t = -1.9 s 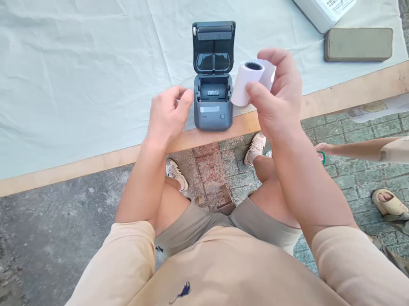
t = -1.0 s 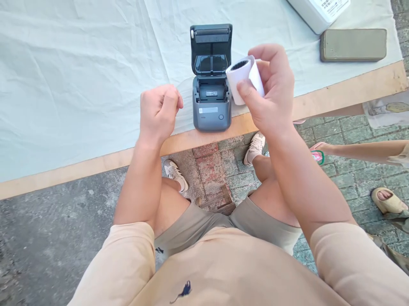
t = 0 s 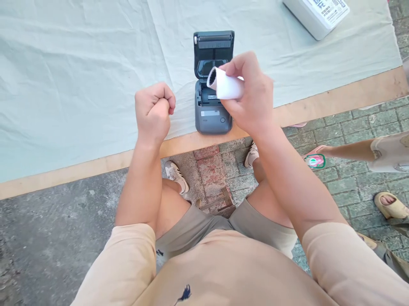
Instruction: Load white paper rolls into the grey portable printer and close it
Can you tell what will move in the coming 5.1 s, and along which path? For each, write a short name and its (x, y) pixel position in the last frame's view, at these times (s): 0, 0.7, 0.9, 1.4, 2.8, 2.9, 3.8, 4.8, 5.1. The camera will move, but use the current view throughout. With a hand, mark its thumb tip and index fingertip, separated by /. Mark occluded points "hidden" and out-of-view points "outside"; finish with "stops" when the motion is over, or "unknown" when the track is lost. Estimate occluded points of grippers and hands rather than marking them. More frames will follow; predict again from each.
grey portable printer: (213, 100) (213, 100) (213, 100) (214, 100) (212, 97) (210, 96) (198, 92) (215, 97) (216, 98)
white paper roll with wide black core: (226, 84) (209, 96) (210, 99) (213, 105) (210, 117) (209, 117) (201, 115) (214, 107) (218, 109)
left hand: (170, 109)/(173, 111) (164, 112)/(169, 113) (185, 101)/(186, 107) (204, 111)/(194, 103) unknown
right hand: (227, 95)/(226, 81) (212, 95)/(208, 97) (209, 107)/(207, 108) (226, 97)/(220, 96) (215, 87)/(227, 80) (217, 88)/(224, 77) (209, 99)/(215, 65) (235, 65)/(243, 76) (226, 113)/(217, 87)

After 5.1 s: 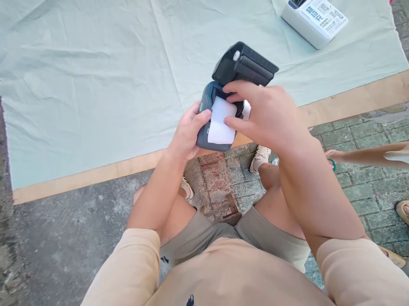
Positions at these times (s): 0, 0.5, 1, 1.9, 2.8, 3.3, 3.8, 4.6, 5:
grey portable printer: (220, 106) (210, 103) (196, 95) (201, 97) (213, 104) (215, 107) (215, 109) (212, 101) (218, 104)
white paper roll with wide black core: (222, 116) (272, 64) (280, 80) (279, 88) stops
white paper roll with narrow core: (247, 110) (247, 110) (247, 110) (251, 92) (231, 87) (225, 100) (224, 98) (210, 107) (218, 116)
left hand: (212, 105)/(216, 106) (188, 95)/(205, 104) (169, 88)/(192, 96) (177, 89)/(195, 97) (203, 98)/(206, 105) (208, 102)/(210, 102) (208, 100)/(210, 105) (203, 101)/(210, 105) (215, 121)/(210, 102)
right hand: (230, 120)/(221, 96) (269, 83)/(262, 49) (265, 92)/(276, 76) (249, 96)/(249, 77) (222, 107)/(238, 87) (225, 105)/(230, 105) (229, 104)/(229, 99) (215, 111)/(210, 121) (246, 85)/(261, 57)

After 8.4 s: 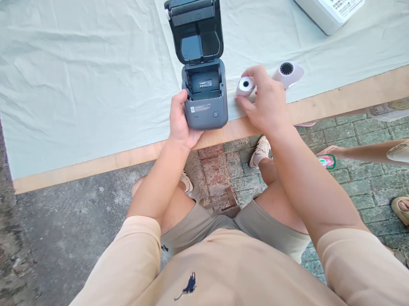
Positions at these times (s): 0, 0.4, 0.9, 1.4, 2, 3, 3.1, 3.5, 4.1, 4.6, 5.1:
grey portable printer: (204, 85) (205, 85) (207, 85) (212, 92) (217, 96) (221, 103) (219, 105) (213, 99) (220, 95) (221, 96) (208, 88)
white paper roll with wide black core: (286, 74) (286, 74) (300, 60) (233, 77) (220, 95) (220, 126) (218, 128) (213, 120) (221, 102) (238, 85) (300, 59)
left hand: (177, 85)/(203, 88) (178, 84)/(204, 87) (179, 84)/(205, 88) (196, 88)/(208, 90) (204, 92)/(210, 94) (205, 104)/(213, 90) unknown
right hand: (235, 98)/(239, 81) (274, 76)/(301, 56) (264, 73)/(290, 42) (234, 94)/(230, 63) (219, 98)/(213, 100) (220, 108)/(218, 70) (220, 111)/(216, 73) (226, 109)/(224, 70) (230, 92)/(224, 88) (245, 100)/(234, 75) (279, 73)/(291, 60)

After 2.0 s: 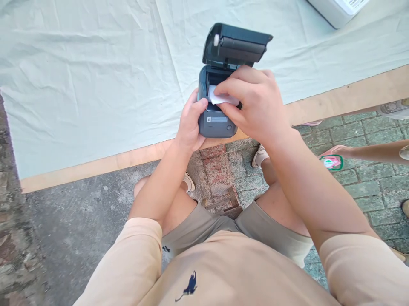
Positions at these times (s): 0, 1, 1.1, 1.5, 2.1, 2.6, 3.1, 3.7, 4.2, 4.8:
grey portable printer: (219, 95) (223, 103) (221, 105) (214, 99) (222, 94) (222, 95) (210, 87) (211, 88) (214, 88) (219, 97)
white paper roll with wide black core: (221, 94) (222, 127) (220, 129) (215, 121) (223, 102) (243, 85) (310, 56) (295, 75) stops
white paper roll with narrow core: (247, 88) (247, 88) (247, 88) (247, 88) (247, 88) (247, 88) (247, 88) (247, 88) (281, 48) (216, 98)
left hand: (204, 92)/(212, 93) (205, 104)/(214, 89) unknown
right hand: (221, 98)/(214, 99) (222, 108)/(220, 68) (221, 111)/(217, 72) (227, 109)/(225, 68) (232, 91)/(226, 87) (248, 99)/(236, 74) (284, 70)/(297, 56) (248, 91)/(266, 60) (271, 71)/(274, 11) (210, 105)/(212, 109)

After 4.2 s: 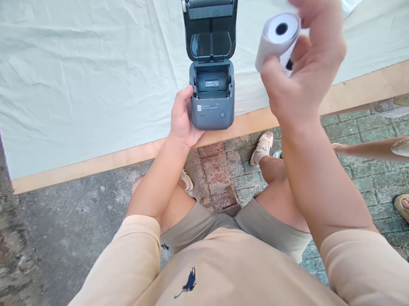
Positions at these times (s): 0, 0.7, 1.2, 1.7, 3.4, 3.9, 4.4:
grey portable printer: (212, 85) (216, 93) (221, 99) (218, 98) (213, 91) (225, 99) (215, 87)
white paper roll with narrow core: (277, 43) (214, 94) (221, 118) (218, 121) (213, 103) (230, 110) (262, 61)
left hand: (185, 80)/(211, 83) (197, 82)/(213, 87) (219, 119)/(211, 81) (192, 87)/(211, 68) (190, 78)/(206, 77) (215, 99)/(219, 78) (195, 82)/(204, 78)
right hand: (268, 66)/(270, 4) (208, 101)/(209, 106) (243, 73)/(247, 51) (208, 99)/(226, 52) (223, 107)/(224, 105) (232, 103)/(225, 93) (266, 75)/(266, 33)

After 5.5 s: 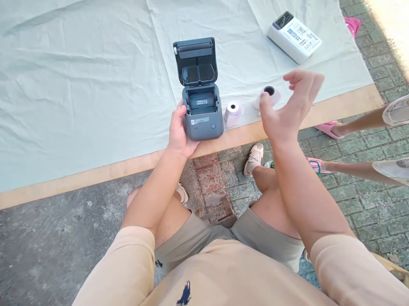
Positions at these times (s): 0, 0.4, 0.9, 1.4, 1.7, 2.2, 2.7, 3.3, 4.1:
grey portable printer: (202, 103) (203, 104) (213, 111) (209, 111) (212, 117) (212, 119) (207, 116) (216, 117) (206, 106)
white paper roll with wide black core: (267, 97) (269, 92) (217, 108) (209, 121) (213, 134) (213, 138) (209, 133) (219, 126) hidden
left hand: (185, 101)/(194, 98) (187, 101)/(197, 100) (200, 108)/(200, 96) (205, 117)/(199, 101) (209, 128)/(203, 103) (189, 108)/(210, 107) (186, 108)/(204, 110) (207, 115)/(210, 108) (184, 102)/(204, 105)
right hand: (261, 95)/(277, 85) (258, 89)/(279, 77) (222, 111)/(205, 105) (211, 123)/(210, 125) (233, 92)/(235, 94) (218, 123)/(210, 98) (219, 125)/(217, 101) (225, 122)/(215, 107) unknown

